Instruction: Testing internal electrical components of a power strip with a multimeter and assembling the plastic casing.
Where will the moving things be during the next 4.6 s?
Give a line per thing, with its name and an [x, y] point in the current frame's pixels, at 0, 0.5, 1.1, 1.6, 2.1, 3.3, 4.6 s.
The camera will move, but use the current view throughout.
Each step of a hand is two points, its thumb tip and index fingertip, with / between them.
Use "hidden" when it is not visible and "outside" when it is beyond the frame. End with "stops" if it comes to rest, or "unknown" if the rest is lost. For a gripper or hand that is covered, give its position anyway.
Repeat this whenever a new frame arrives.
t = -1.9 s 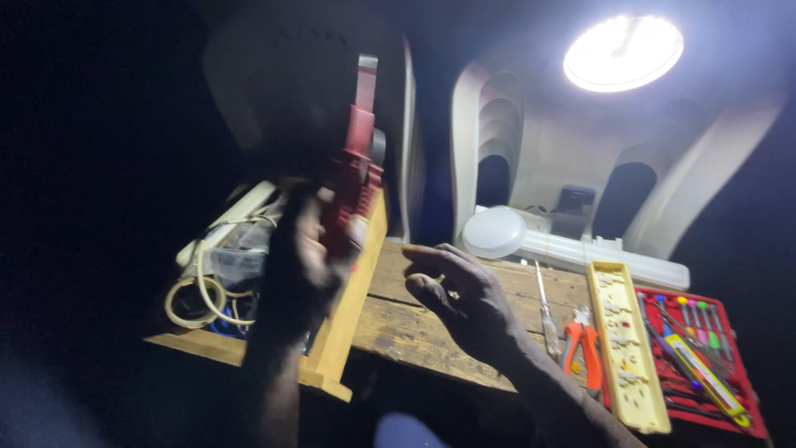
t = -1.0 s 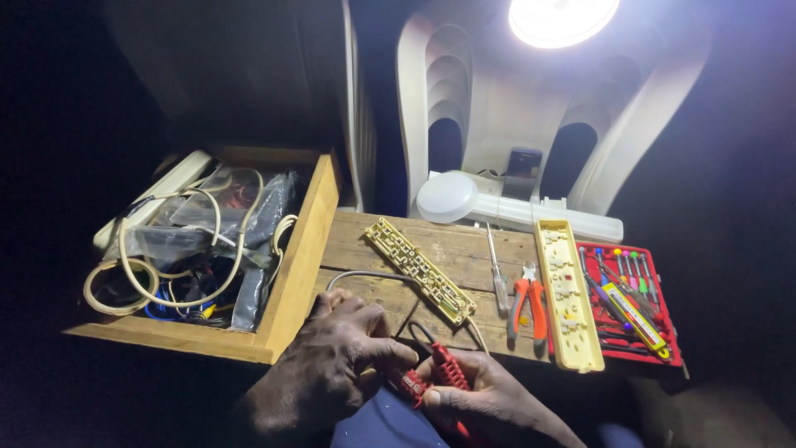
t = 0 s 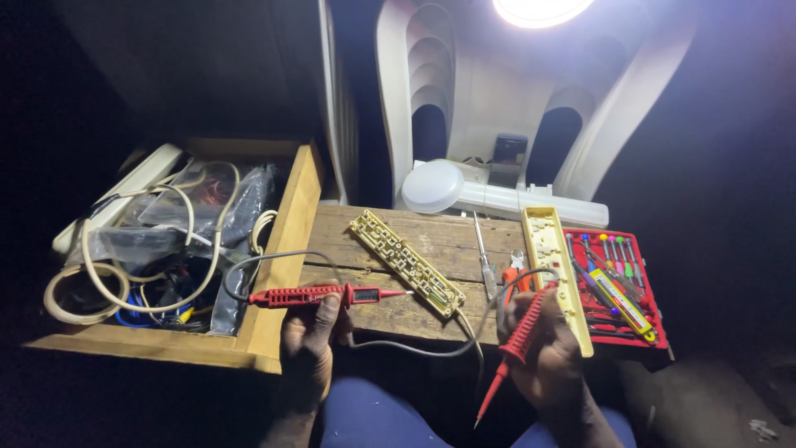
red pen multimeter with display: [317, 295] [370, 298] [388, 298] [391, 299] [390, 300] [360, 262] [365, 264]
red test probe: [520, 339] [537, 292] [523, 292] [512, 285] [511, 286] [508, 281] [492, 275]
left hand: [335, 297]/[342, 292] [383, 298]/[392, 307] [401, 299]/[406, 304] [404, 302]/[406, 306] [403, 301]/[406, 300] [374, 259]/[380, 275] [374, 265]/[372, 268]
right hand: [551, 291]/[519, 303] [530, 294]/[544, 282] [519, 289]/[530, 287] [507, 282]/[517, 279] [507, 282]/[515, 278] [504, 277]/[509, 271] [485, 275]/[494, 266]

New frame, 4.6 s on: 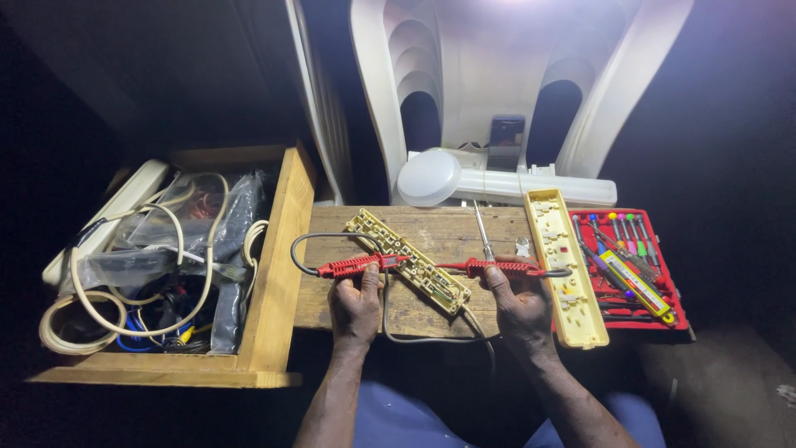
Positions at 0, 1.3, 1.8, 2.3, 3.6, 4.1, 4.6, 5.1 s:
red pen multimeter with display: [363, 265] [335, 236] stops
red test probe: [495, 266] [468, 247] [458, 243] [441, 234] [457, 240] [444, 233] [436, 232] [436, 231]
left hand: [372, 265]/[371, 268] [348, 233]/[350, 249] stops
right hand: [488, 267]/[497, 257] [457, 248]/[468, 237] [447, 245]/[457, 234] [432, 237]/[442, 226] [447, 242]/[457, 231] [435, 234]/[444, 222] stops

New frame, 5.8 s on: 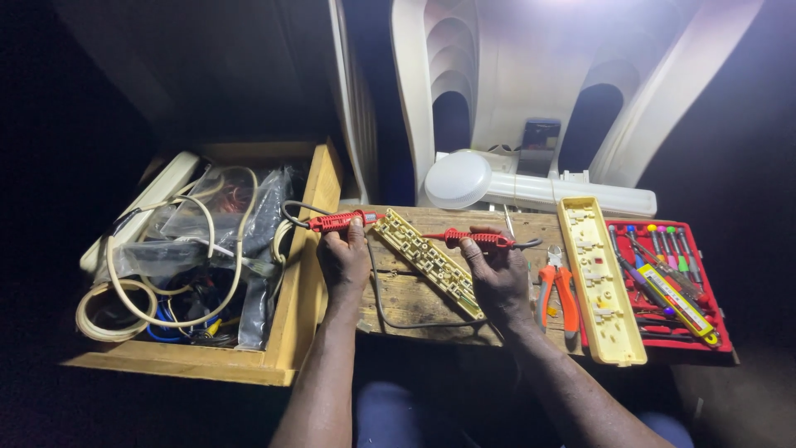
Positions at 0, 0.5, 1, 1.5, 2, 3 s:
red pen multimeter with display: [343, 220] [346, 218] [347, 219] [347, 219] [340, 227] [361, 291]
red test probe: [473, 236] [463, 232] [438, 221] [439, 221] [492, 226] [529, 289]
left hand: [355, 219]/[355, 228] [358, 215]/[353, 220] [358, 217]/[353, 218] [355, 219]/[354, 219] [354, 223]/[350, 220] [380, 286]/[369, 270]
right hand: [464, 238]/[474, 226] [453, 233]/[464, 222] [431, 224]/[440, 211] [434, 223]/[440, 211] [486, 226]/[494, 215] [527, 288]/[530, 272]

